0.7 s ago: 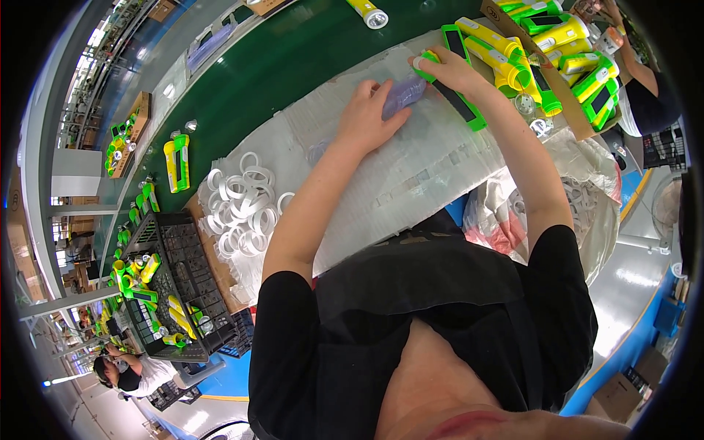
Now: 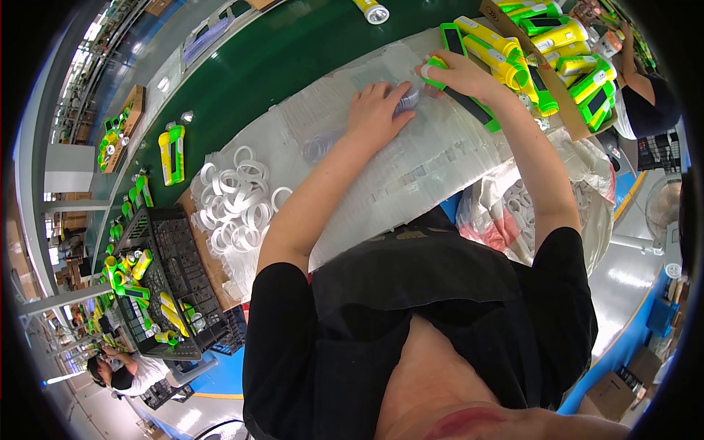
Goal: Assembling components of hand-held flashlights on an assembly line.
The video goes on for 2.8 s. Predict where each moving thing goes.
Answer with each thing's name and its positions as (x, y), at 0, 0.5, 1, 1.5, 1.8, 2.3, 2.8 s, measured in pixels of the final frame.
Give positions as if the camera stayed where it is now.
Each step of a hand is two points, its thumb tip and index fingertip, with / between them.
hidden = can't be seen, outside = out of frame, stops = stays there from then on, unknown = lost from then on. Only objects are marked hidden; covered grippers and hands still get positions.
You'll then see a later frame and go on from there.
green and yellow flashlight: (464, 97) (431, 126) (424, 142) (390, 159) (374, 162) (354, 176) (354, 184)
long stack of clear lenses: (403, 100) (374, 116) stops
short stack of clear lenses: (321, 146) (338, 140) (357, 125) (327, 142) (339, 138) hidden hidden
clear round lens: hidden hidden hidden hidden (309, 140) (332, 159) (334, 161)
left hand: (413, 119)/(400, 84) (351, 153)/(341, 116) (369, 137)/(352, 113) (334, 154)/(322, 126) (330, 150)/(317, 122) (330, 172)/(332, 140) (328, 172)/(337, 142)
right hand: (424, 69)/(427, 63) (431, 82)/(417, 69) (431, 103)/(415, 85) (385, 134)/(373, 110) (360, 152)/(351, 125) (333, 171)/(325, 145) (329, 172)/(319, 149)

